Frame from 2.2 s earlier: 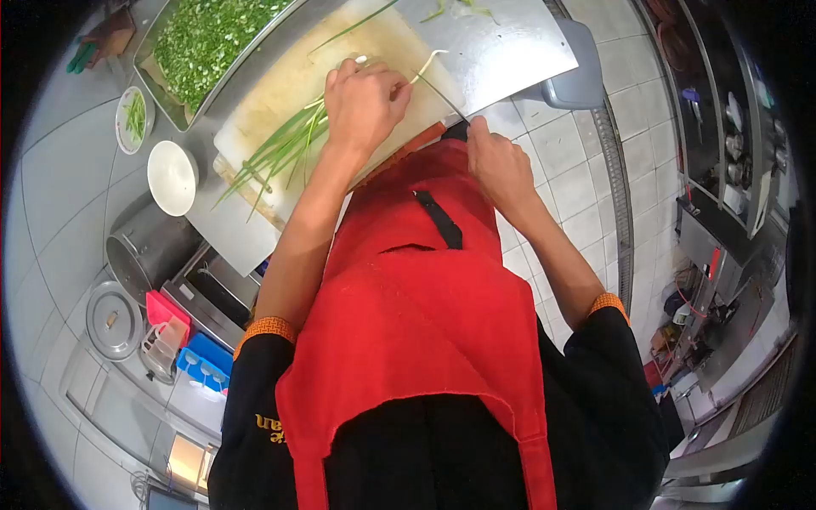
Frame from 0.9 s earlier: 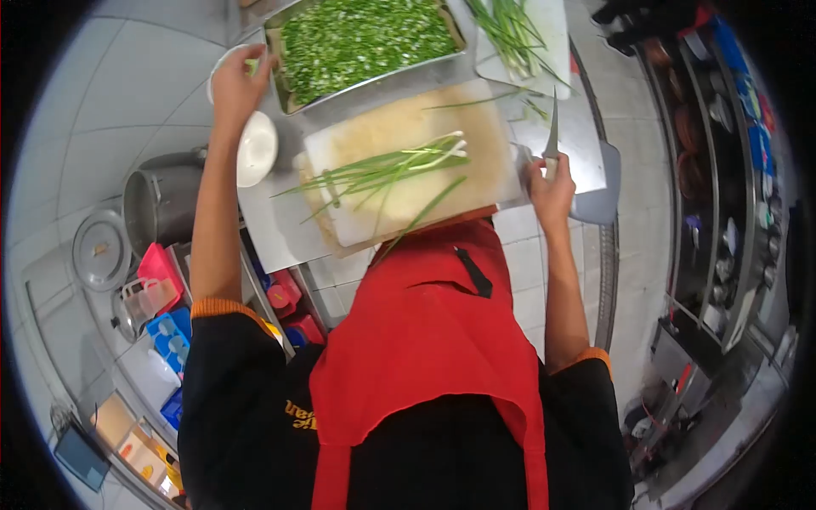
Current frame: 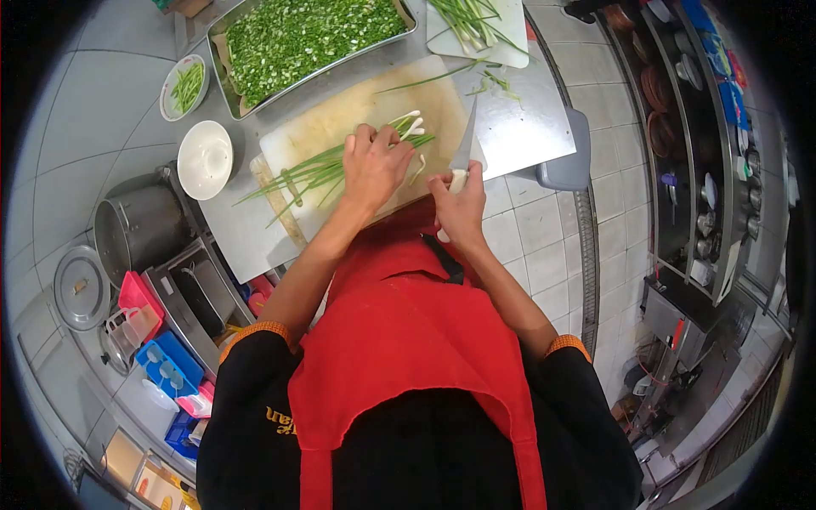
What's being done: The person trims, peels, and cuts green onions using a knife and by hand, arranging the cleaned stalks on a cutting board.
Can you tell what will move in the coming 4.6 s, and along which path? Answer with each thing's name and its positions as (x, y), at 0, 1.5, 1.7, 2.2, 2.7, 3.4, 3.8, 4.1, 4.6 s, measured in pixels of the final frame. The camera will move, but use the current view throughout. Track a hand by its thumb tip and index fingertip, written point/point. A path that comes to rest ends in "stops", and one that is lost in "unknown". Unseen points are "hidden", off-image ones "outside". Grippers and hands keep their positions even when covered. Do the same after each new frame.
white-handled kitchen knife: (462, 159) (524, 65) (532, 51) (522, 20) (554, 30) (582, 24) (553, 7) (575, 5) (568, 11)
bunch of cleaned green onions: (334, 163) (354, 155) (365, 144) stops
single green onion: hidden hidden hidden hidden (510, 23) (507, 24) (523, 22) (541, 21) (533, 33)
left hand: (408, 154)/(404, 150) (424, 139)/(419, 125) (448, 106)/(445, 89) (472, 76)/(470, 70) (499, 41)/(501, 48) (509, 37)/(507, 36) (488, 55)/(485, 52) (498, 32)/(479, 21) (516, 12)/(523, 18)
right hand: (432, 178)/(453, 168) (498, 81)/(520, 77) (515, 70)/(518, 75) (502, 39)/(511, 36) (516, 58)/(526, 49) (545, 36)/(553, 37) (519, 27)/(530, 20) (536, 23)/(548, 14) (533, 33)/(532, 13)

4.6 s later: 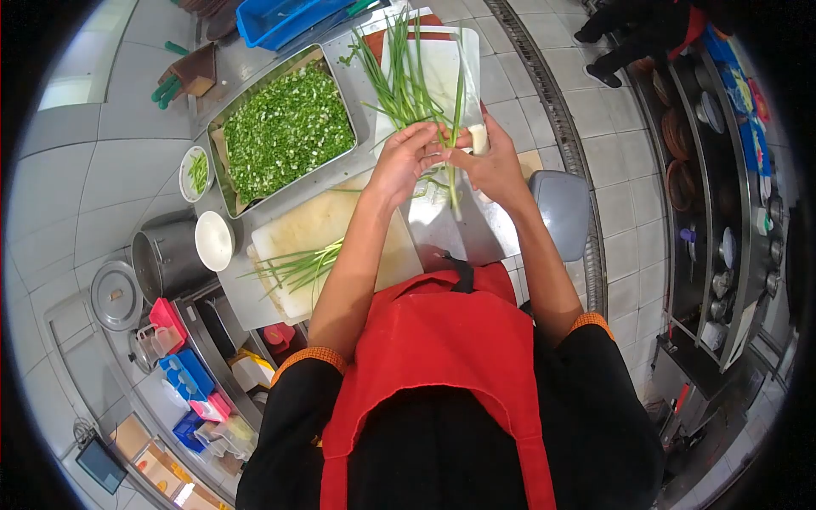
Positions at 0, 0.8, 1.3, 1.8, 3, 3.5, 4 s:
white-handled kitchen knife: (476, 122) (471, 163) (457, 197) (446, 207) stops
single green onion: (453, 147) (451, 171) (407, 169) (397, 153) (379, 186) (390, 185) (388, 176)
left hand: (433, 126)/(444, 128) (447, 155)/(459, 162) (421, 147)/(416, 154) (402, 158)/(399, 163) (371, 170)/(382, 166) (372, 171)/(383, 169) (386, 168)/(403, 162)
right hand: (446, 152)/(458, 118) (450, 177)/(453, 175) (453, 221)/(458, 199) (464, 148)/(464, 135) (385, 143)/(393, 154) (402, 126)/(396, 139) (394, 128)/(398, 139)

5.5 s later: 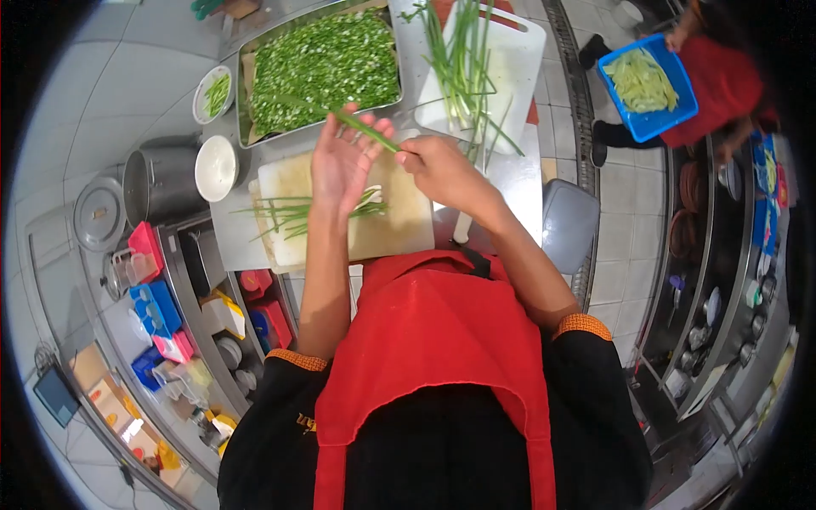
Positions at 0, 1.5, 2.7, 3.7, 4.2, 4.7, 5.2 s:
bunch of cleaned green onions: (306, 212) (306, 220) (272, 246) stops
single green onion: (372, 133) (326, 207) hidden hidden hidden hidden hidden
green onion with a long curved stem: hidden hidden hidden hidden hidden (433, 114) (401, 145)
green onion with a thick straight stem: hidden hidden hidden hidden hidden (418, 103) (383, 129)
left hand: (335, 114)/(359, 106) (360, 214)/(359, 200) (369, 103)/(387, 107) (313, 201)/(311, 199) (293, 220)/(295, 213) (385, 168)/(396, 155) (408, 166)/(412, 155)
right hand: (401, 161)/(402, 161) (456, 153)/(454, 144) (451, 139)/(449, 133) (388, 192)/(384, 183) (447, 112)/(459, 114) (439, 164)/(442, 164) (416, 216)/(426, 212)

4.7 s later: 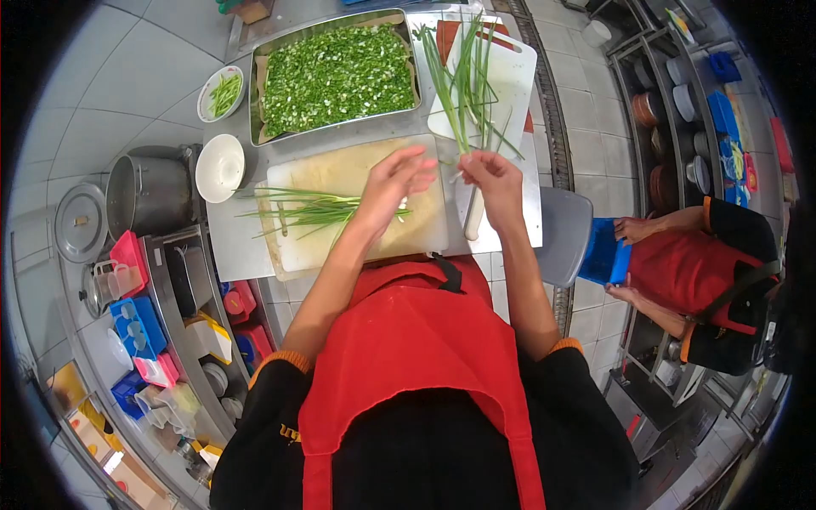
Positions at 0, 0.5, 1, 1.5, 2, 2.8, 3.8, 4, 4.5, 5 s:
green onion with a long curved stem: (459, 115) (435, 138) (377, 139) (361, 125) (351, 124) (363, 135) (361, 135) (356, 137) (348, 147) (350, 155)
green onion with a thick straight stem: (446, 105) (419, 123) (355, 137) (338, 128) (338, 142) (343, 153) (348, 155) (344, 157) (342, 166) (327, 174)
left hand: (417, 160)/(422, 151) (440, 158)/(442, 149) (378, 140)/(375, 133) (356, 129)/(356, 110) (363, 134)/(363, 118) (358, 136)/(355, 126) (364, 141)/(374, 134) (359, 145)/(363, 135) (372, 156)/(362, 132) (351, 155)/(339, 140)
right hand: (465, 158)/(464, 160) (450, 202)/(456, 200) (463, 190)/(461, 193) (482, 148)/(479, 146) (426, 170)/(428, 168) (492, 146)/(483, 148) (407, 163)/(403, 154) (406, 168)/(398, 169) (402, 159)/(396, 156) (432, 137)/(427, 137)

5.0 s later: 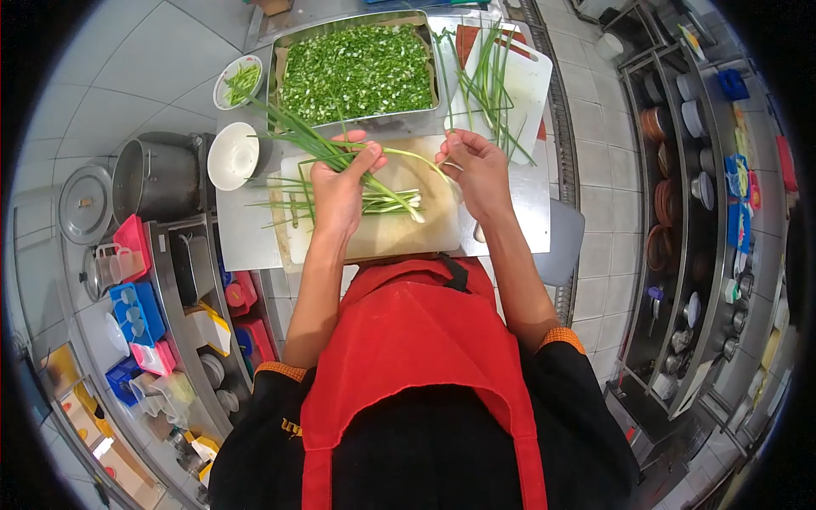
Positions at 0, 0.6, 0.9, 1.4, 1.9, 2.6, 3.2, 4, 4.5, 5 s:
white-handled kitchen knife: (494, 198) (494, 198) (495, 197) (496, 197) (497, 196) (521, 199) (539, 193) (508, 192) (442, 207) (434, 207)
green onion with a long curved stem: (370, 149) (372, 160) (384, 162) (405, 167) (409, 167) (410, 161) (412, 162) (418, 171) (402, 171) (405, 172)
left hand: (372, 148)/(360, 133) (322, 162)/(276, 135) (389, 171)/(389, 152) (401, 170)/(404, 166) (400, 165)/(405, 160) (401, 171)/(408, 164) (399, 177)/(412, 171) (397, 182)/(401, 179) (395, 178)/(394, 169) (404, 178)/(403, 178)
right hand: (451, 136)/(446, 136) (435, 146)/(435, 143) (432, 149)/(433, 148) (483, 175)/(495, 163) (477, 215)/(504, 194) (508, 206)/(522, 217) (508, 216)/(542, 193) (496, 204)/(496, 199) (447, 224)/(455, 228) (438, 227)/(446, 227)

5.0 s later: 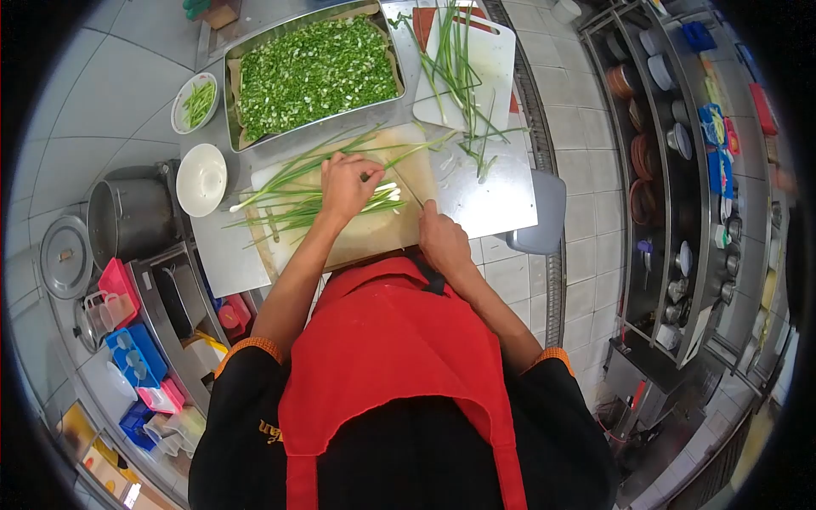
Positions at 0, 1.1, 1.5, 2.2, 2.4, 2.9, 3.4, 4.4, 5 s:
white-handled kitchen knife: (416, 199) (441, 193) (440, 192) (459, 207) (459, 203) (470, 173) (449, 135) (384, 146) (482, 125)
short cut piece of green onion: hidden hidden (408, 156) (324, 143) (210, 135) hidden hidden hidden hidden
thin pale green onion stem: hidden hidden (444, 148) (444, 148) (444, 148) (444, 148) (443, 157) (381, 180) (453, 161)
left hand: (380, 173)/(379, 173) (392, 167)/(396, 161) (402, 158)/(402, 157) (317, 150)/(316, 147) (221, 131)/(219, 128) (319, 146)/(314, 128) (293, 173)/(280, 149) (359, 172)/(359, 158) (441, 195)/(443, 172)
right hand: (423, 218)/(430, 216) (447, 213)/(454, 214) (448, 217)/(452, 214) (460, 224)/(465, 229) (461, 221)/(466, 227) (468, 181)/(468, 172) (449, 143)/(448, 128) (381, 184)/(375, 158) (463, 125)/(456, 132)

